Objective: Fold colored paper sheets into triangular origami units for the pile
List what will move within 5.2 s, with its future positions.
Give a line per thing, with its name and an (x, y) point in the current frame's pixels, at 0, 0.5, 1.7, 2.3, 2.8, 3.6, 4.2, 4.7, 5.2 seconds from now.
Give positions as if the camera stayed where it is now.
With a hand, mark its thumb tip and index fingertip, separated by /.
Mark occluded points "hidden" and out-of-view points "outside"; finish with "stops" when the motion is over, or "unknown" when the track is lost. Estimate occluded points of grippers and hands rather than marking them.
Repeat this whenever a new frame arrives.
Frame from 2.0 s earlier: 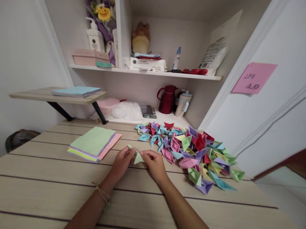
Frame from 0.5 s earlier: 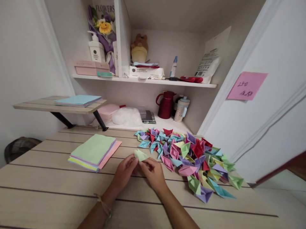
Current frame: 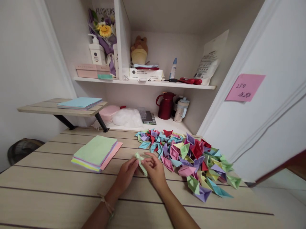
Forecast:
light green origami boat: (141, 163) (138, 159) (138, 160) (141, 162) (142, 167) (143, 166) (141, 173) (143, 165) (143, 162)
left hand: (140, 162)/(143, 161) (138, 161)/(140, 167) (138, 163)/(141, 168) (139, 168)/(143, 158) (139, 165)/(142, 155) (140, 165)/(142, 164) (141, 166)/(140, 165) (140, 164)/(138, 166) (141, 167)/(141, 166)
right hand: (143, 162)/(144, 155) (140, 168)/(139, 158) (143, 166)/(139, 155) (142, 167)/(138, 164) (145, 164)/(142, 160) (146, 161)/(143, 164) (144, 166)/(142, 164) (145, 167)/(146, 169) (145, 168)/(144, 165)

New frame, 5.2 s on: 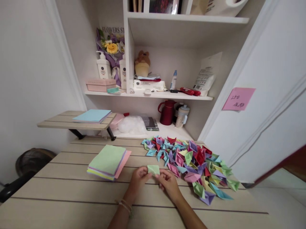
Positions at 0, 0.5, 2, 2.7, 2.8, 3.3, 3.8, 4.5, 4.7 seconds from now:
left hand: (153, 174)/(152, 173) (152, 172)/(152, 168) (150, 171)/(147, 167) (152, 174)/(151, 168) (152, 174)/(151, 167) (153, 175)/(153, 166) (153, 174)/(154, 168) (148, 173)/(146, 166) (148, 174)/(146, 167)
right hand: (156, 175)/(155, 173) (156, 172)/(155, 170) (155, 169)/(152, 166) (155, 172)/(152, 166) (154, 173)/(152, 165) (156, 172)/(153, 163) (155, 172)/(152, 164) (154, 171)/(150, 169) (155, 171)/(151, 169)

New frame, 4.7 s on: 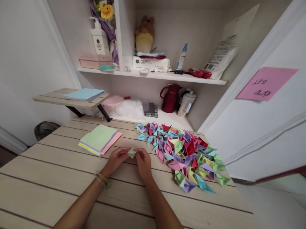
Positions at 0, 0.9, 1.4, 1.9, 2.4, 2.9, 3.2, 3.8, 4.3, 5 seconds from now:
light green origami boat: (131, 153) (131, 155) (131, 165) (131, 163) (130, 161) (132, 155) (131, 160) (132, 163) (131, 165) (131, 161)
left hand: (130, 156)/(131, 149) (131, 159)/(132, 156) (132, 166)/(131, 164) (132, 163)/(135, 158) (130, 158)/(132, 155) (128, 154)/(127, 152) (130, 159)/(129, 154) (132, 162)/(135, 157) (132, 162)/(134, 161) (129, 156)/(127, 153)
right hand: (137, 154)/(134, 151) (134, 155)/(133, 154) (134, 163)/(133, 162) (136, 161)/(135, 159) (136, 161)/(135, 160) (133, 163)/(136, 152) (136, 161)/(134, 156) (135, 161)/(135, 159) (135, 161)/(136, 160) (130, 166)/(131, 160)

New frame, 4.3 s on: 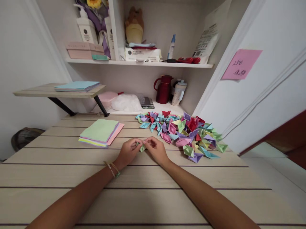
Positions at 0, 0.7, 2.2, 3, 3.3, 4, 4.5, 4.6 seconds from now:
light green origami boat: (142, 148) (141, 145) (142, 140) (141, 143) (143, 137) (163, 123) stops
light green paper sheet: (99, 130) (99, 130) (99, 130) (99, 130) (99, 130) (100, 128) (135, 140) (136, 143)
left hand: (142, 146)/(143, 145) (138, 140)/(135, 139) (137, 138)/(136, 138) (137, 140)/(137, 136) (132, 139)/(131, 131) (105, 137)/(102, 134) (131, 146)/(133, 141) (136, 151)/(139, 145)
right hand: (145, 143)/(145, 144) (141, 149)/(141, 144) (144, 144)/(144, 137) (148, 141)/(148, 141) (152, 137)/(152, 137) (158, 134)/(166, 125) (144, 151)/(145, 133) (144, 151)/(140, 139)

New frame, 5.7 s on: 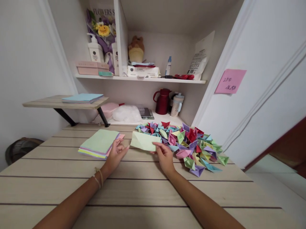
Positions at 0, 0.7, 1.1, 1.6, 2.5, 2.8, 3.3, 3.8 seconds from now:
light green paper sheet: (145, 142) (140, 150) (139, 149) (139, 143) (139, 149) (141, 151) stops
right hand: (156, 146)/(153, 143) (144, 163)/(143, 155) (142, 165)/(142, 147) (147, 154)/(146, 153) (144, 160)/(146, 157) (144, 161)/(144, 147) (146, 155)/(145, 153) (145, 156)/(145, 157)

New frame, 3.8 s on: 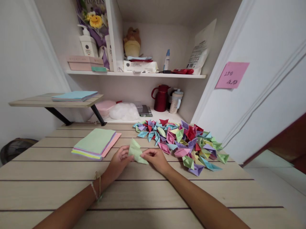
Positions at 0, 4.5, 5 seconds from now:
light green paper sheet: (137, 153) (137, 164) (137, 164)
left hand: (133, 156)/(131, 147) (134, 159)/(133, 158) (134, 160)/(134, 157)

